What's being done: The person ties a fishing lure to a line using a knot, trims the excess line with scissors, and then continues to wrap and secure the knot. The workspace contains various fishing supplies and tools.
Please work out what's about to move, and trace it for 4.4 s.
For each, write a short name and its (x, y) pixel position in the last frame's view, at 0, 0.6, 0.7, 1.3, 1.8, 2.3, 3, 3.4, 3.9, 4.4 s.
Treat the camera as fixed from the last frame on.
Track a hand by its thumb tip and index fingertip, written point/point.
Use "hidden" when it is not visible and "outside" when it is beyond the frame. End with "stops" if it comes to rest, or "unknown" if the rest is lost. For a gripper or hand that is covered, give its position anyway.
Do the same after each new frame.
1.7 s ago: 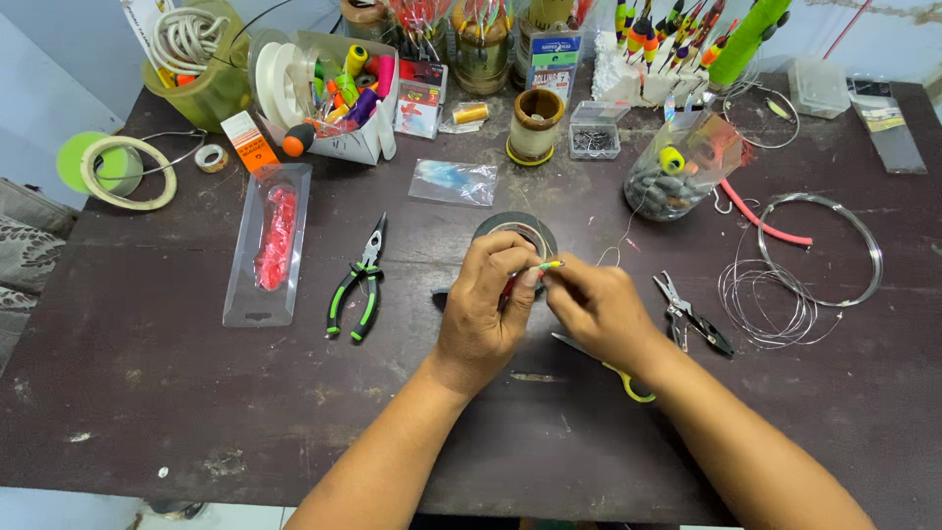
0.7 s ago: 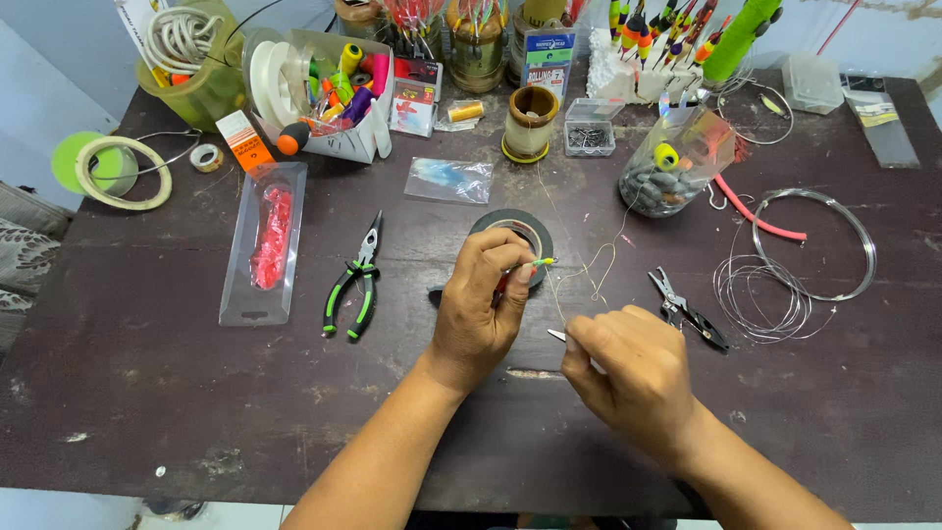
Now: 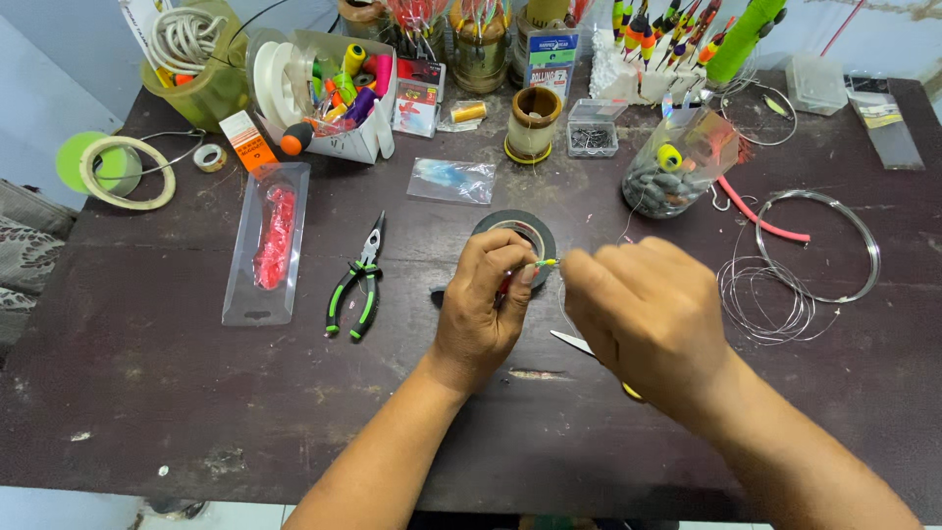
thin pale fishing line: (627, 231) (562, 300) (561, 299) (566, 311) (607, 274) (610, 274) (566, 299) (571, 280) stops
right hand: (579, 267)/(582, 285) (566, 203)/(564, 204) (572, 198)/(564, 204) (557, 269)/(542, 260) (586, 348)/(584, 354) (581, 335)/(591, 333) (593, 226)/(600, 239) (600, 171)/(589, 188) (593, 143)/(585, 169) (547, 183)/(555, 184)

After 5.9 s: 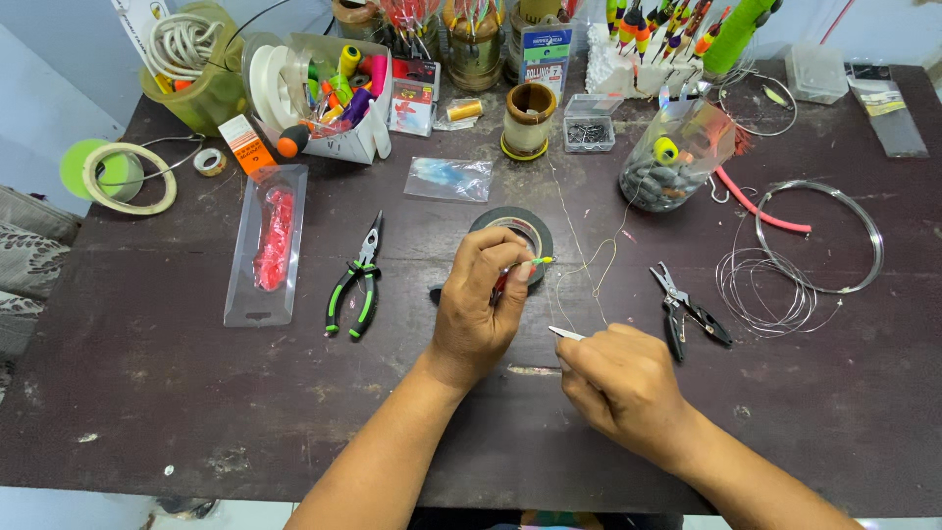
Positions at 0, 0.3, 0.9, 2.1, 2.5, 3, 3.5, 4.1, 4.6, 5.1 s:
thin pale fishing line: (589, 277) (596, 274) (590, 260) (558, 282) (571, 264) (568, 265) (570, 267) (602, 246) (588, 280) (602, 272)
right hand: (568, 357)/(568, 363) (572, 363)/(572, 364) (587, 288)/(588, 301) (595, 212)/(597, 232) (605, 257)/(611, 276) (587, 178)/(587, 192) (540, 183)/(552, 190) (541, 289)/(533, 298) (558, 344)/(544, 340) (569, 343)/(574, 349)

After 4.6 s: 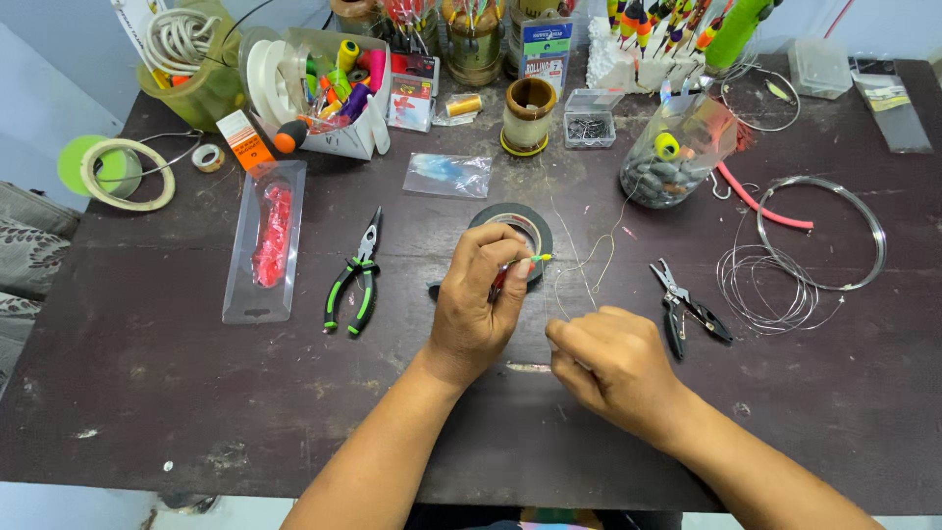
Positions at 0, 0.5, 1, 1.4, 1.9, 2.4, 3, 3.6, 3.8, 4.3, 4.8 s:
thin pale fishing line: (586, 277) (600, 268) (607, 260) (562, 295) (574, 280) (576, 279) (615, 255) (594, 282) (594, 282) (606, 273) (557, 301)
right hand: (556, 341)/(542, 337) (566, 340)/(571, 346) (577, 294)/(591, 304) (588, 234)/(589, 244) (569, 190)/(576, 197) (542, 197)/(553, 208) (554, 304)/(538, 297) (564, 336)/(549, 332) (567, 338)/(564, 345) (566, 306)/(586, 327) (563, 224)/(585, 255)

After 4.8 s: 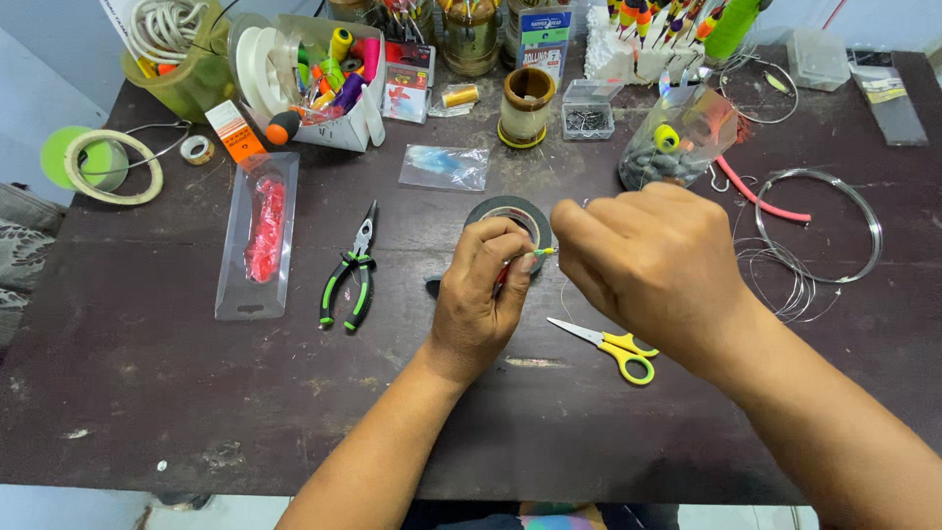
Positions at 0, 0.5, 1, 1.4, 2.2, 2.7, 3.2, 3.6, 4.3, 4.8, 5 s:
thin pale fishing line: (562, 294) (567, 280) (577, 271) (568, 307) (602, 275) (613, 272) (570, 293) (570, 281) (582, 271) (626, 243) (603, 272)
right hand: (569, 217)/(591, 248) (561, 183)/(579, 204) (549, 180)/(564, 200) (535, 254)/(545, 261) (565, 332)/(551, 332) (576, 327)/(558, 324) (590, 269)/(574, 277) (583, 202)/(580, 209) (563, 184)/(564, 201) (555, 284)/(552, 293) (555, 324)/(570, 336)

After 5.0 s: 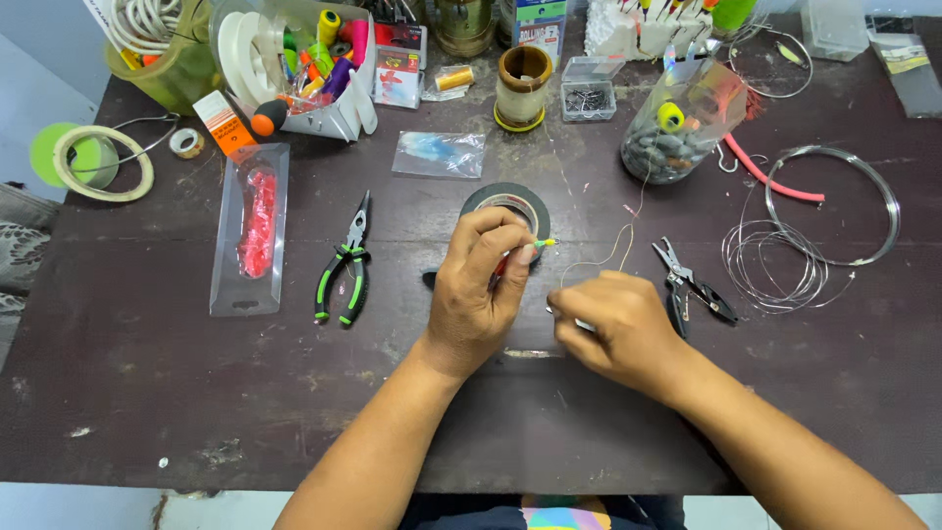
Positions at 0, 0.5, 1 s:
right hand: (551, 316)/(566, 328) (564, 339)/(548, 326) (577, 329)/(558, 328)

